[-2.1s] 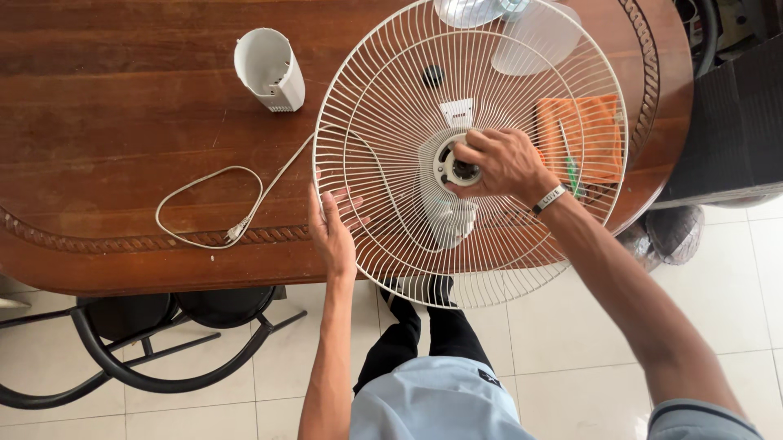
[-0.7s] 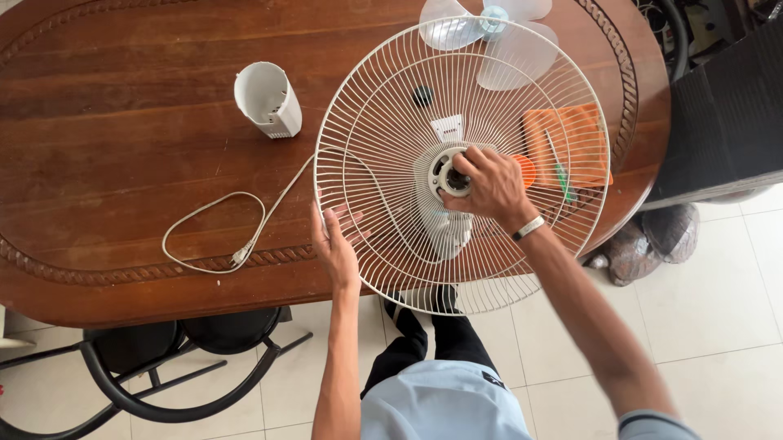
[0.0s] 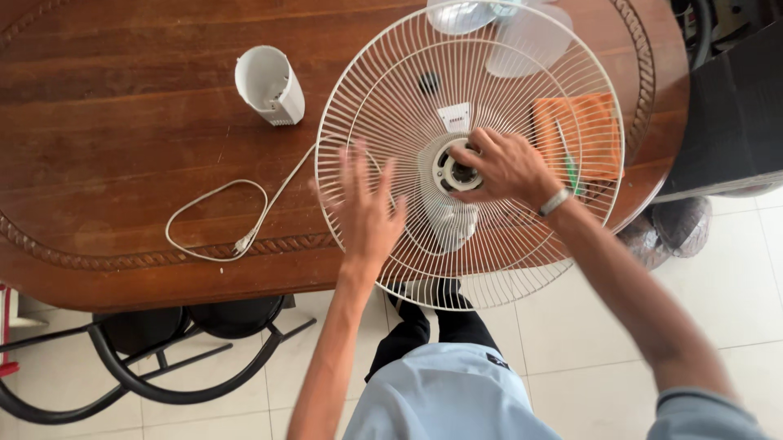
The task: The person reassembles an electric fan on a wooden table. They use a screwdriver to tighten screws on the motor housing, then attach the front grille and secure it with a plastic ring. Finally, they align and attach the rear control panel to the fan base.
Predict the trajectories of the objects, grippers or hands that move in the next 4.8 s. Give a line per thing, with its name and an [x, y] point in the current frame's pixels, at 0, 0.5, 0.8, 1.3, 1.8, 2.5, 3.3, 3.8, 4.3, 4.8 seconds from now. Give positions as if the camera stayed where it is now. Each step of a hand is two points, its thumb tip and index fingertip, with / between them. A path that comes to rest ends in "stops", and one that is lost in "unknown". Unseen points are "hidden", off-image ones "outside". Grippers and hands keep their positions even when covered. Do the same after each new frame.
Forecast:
left hand: [401, 199]/[388, 162] [447, 206]/[441, 143] [447, 207]/[435, 139] [435, 202]/[436, 140] [428, 186]/[436, 143] [362, 107]/[333, 68] [338, 110]/[332, 112] [339, 121]/[333, 119] [328, 143]/[315, 109] [333, 145]/[323, 111]
right hand: [454, 197]/[458, 151] [465, 196]/[469, 158] [454, 202]/[468, 163] [438, 197]/[470, 161] [432, 181]/[478, 177] [456, 204]/[463, 160] [439, 182]/[473, 170] [442, 173]/[478, 178] [448, 201]/[485, 168] [461, 201]/[470, 151]

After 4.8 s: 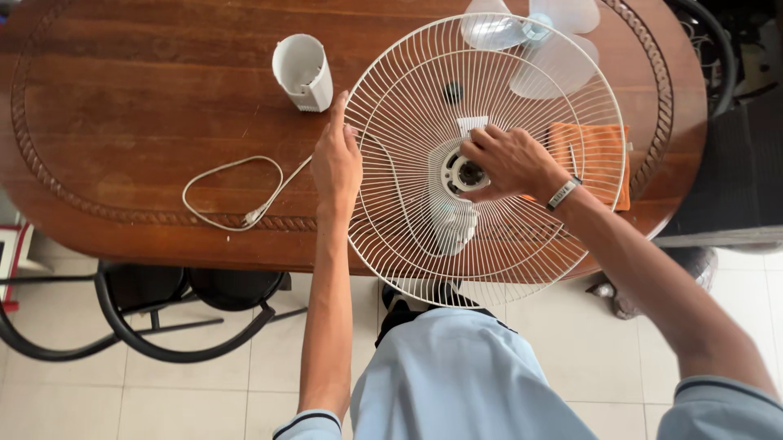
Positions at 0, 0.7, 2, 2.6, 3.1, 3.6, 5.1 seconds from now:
white electric fan with wire grille: [475, 169] [480, 165] [469, 166] [471, 165] [475, 168] [437, 160] [472, 166]
white plastic locking ring: [470, 172] [470, 171] [472, 169] [465, 165] [464, 167] [427, 156] [469, 169]
left hand: [347, 126]/[343, 91] [349, 124]/[343, 91] [480, 178]/[463, 148] [486, 179]/[455, 146] [486, 178]/[456, 149] [451, 165]/[418, 138] [489, 187]/[467, 149]
right hand: [462, 200]/[477, 154] [456, 198]/[473, 152] [594, 186]/[580, 192] [630, 195]/[581, 196] [594, 228]/[597, 176] [544, 220]/[553, 163] [567, 216]/[613, 188]

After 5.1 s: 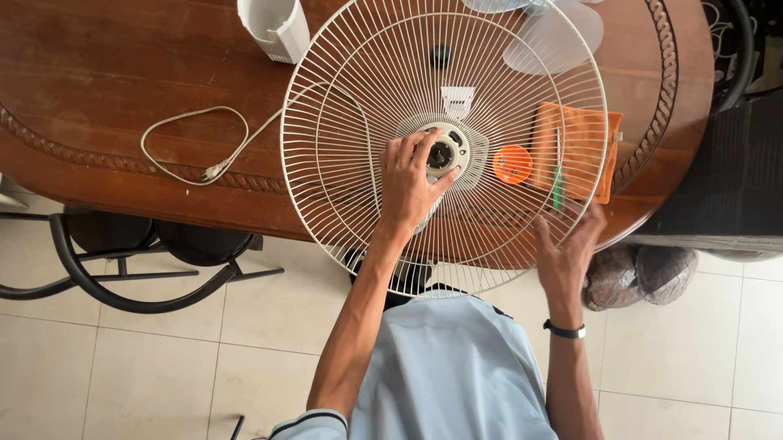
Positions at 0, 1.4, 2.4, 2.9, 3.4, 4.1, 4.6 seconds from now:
left hand: [459, 176]/[438, 132] [287, 162]/[293, 144] [290, 154]/[296, 137] [293, 157]/[297, 139] [287, 151]/[290, 133] [297, 144]/[265, 118] [413, 151]/[405, 114]
right hand: [537, 216]/[589, 192] [479, 184]/[493, 154] [420, 176]/[433, 128] [410, 165]/[440, 135] [409, 161]/[442, 135] [414, 167]/[434, 124] [419, 177]/[444, 128]

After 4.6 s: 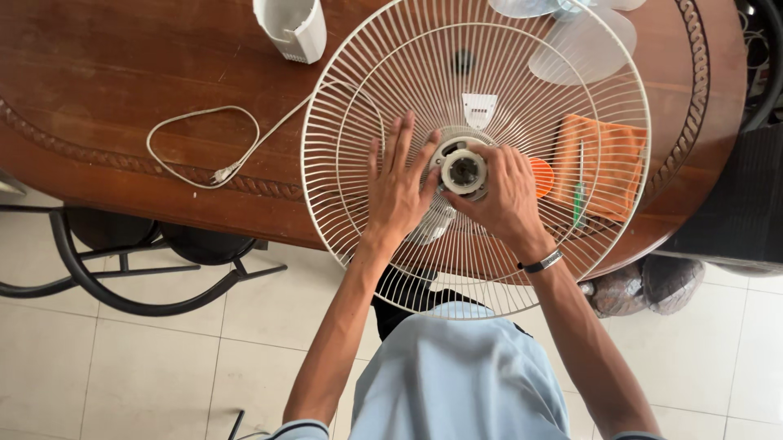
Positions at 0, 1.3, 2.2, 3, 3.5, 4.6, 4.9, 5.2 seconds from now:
white electric fan with wire grille: [469, 161] [467, 164] [464, 171] [472, 174] [474, 172] [460, 167] [457, 170] [454, 169]
white plastic locking ring: [464, 171] [461, 172] [448, 175] [443, 162] [448, 161] [448, 161] hidden hidden
left hand: [440, 168]/[435, 130] [471, 201]/[447, 148] [464, 202]/[448, 150] [451, 194]/[437, 140] [441, 197]/[432, 161] [399, 282]/[397, 254] [376, 258]/[357, 228] [356, 245]/[321, 212]
right hand: [447, 197]/[477, 149] [500, 169]/[513, 146] [608, 194]/[671, 177] [589, 237]/[604, 163] [546, 186]/[553, 149] [468, 194]/[493, 147] [460, 202]/[504, 167] [476, 217]/[508, 178]

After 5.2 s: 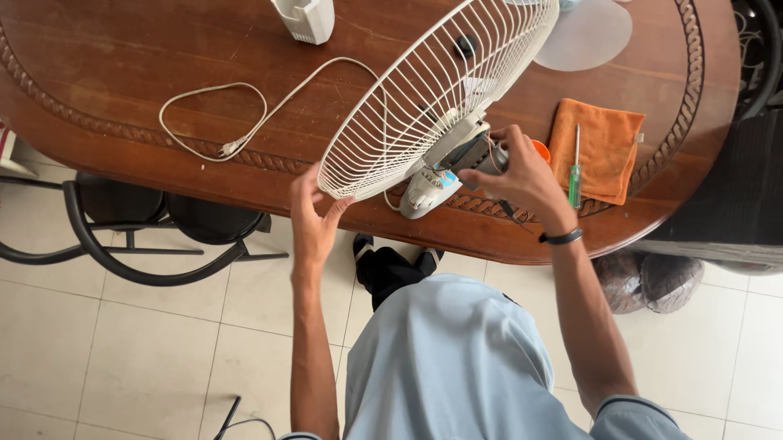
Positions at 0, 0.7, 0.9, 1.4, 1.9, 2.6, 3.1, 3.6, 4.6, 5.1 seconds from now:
white electric fan with wire grille: [447, 130] [453, 136] [446, 137] [440, 155] [441, 159] [440, 139] [430, 147] [389, 157] [388, 148] [368, 124]
left hand: [352, 199]/[320, 168] [438, 193]/[415, 167] [436, 196]/[417, 174] [434, 205]/[425, 190] [431, 211]/[430, 195] [424, 207]/[415, 179] [414, 203]/[400, 180] [394, 207]/[389, 189] [395, 210]/[379, 179] [426, 198]/[419, 185]
right hand: [466, 176]/[499, 145] [471, 174]/[478, 137] [462, 180]/[477, 142] [440, 210]/[477, 155] [433, 218]/[477, 166] [428, 187]/[473, 155] [404, 197]/[458, 179] [362, 202]/[416, 175] [354, 194]/[405, 179] [361, 134]/[406, 136]

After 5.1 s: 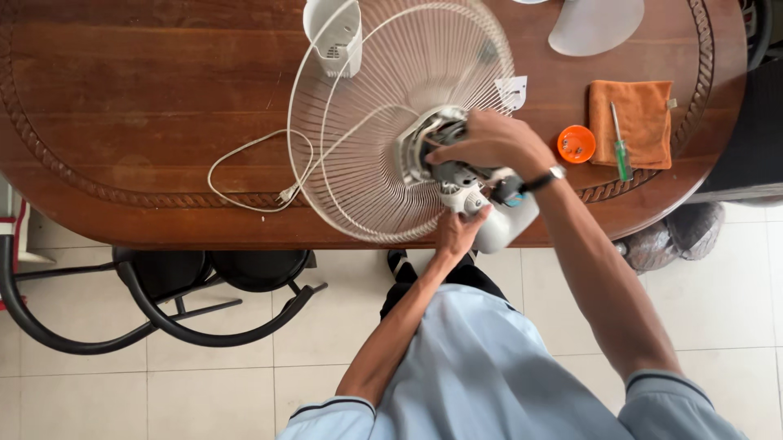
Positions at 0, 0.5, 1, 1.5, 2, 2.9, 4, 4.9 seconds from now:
white electric fan with wire grille: [426, 147] [399, 171] [405, 176] [409, 177] [402, 185] [401, 170] [391, 168] [393, 171]
small white plastic rear panel: [511, 92] [511, 92] [511, 92] [511, 92] [511, 92] [511, 92] [506, 97] [560, 149]
left hand: [491, 208]/[475, 195] [475, 208]/[476, 219] [470, 211]/[474, 220] [476, 216]/[478, 221] [464, 214]/[466, 217] [514, 208]/[496, 180] [510, 211]/[489, 181] [509, 202]/[486, 176]
right hand: [438, 161]/[476, 153] [384, 169]/[402, 159] [383, 169]/[401, 165] [375, 158]/[403, 151] [429, 159]/[424, 139] [565, 207]/[560, 207] [496, 125]/[507, 89] [549, 160]/[546, 147]

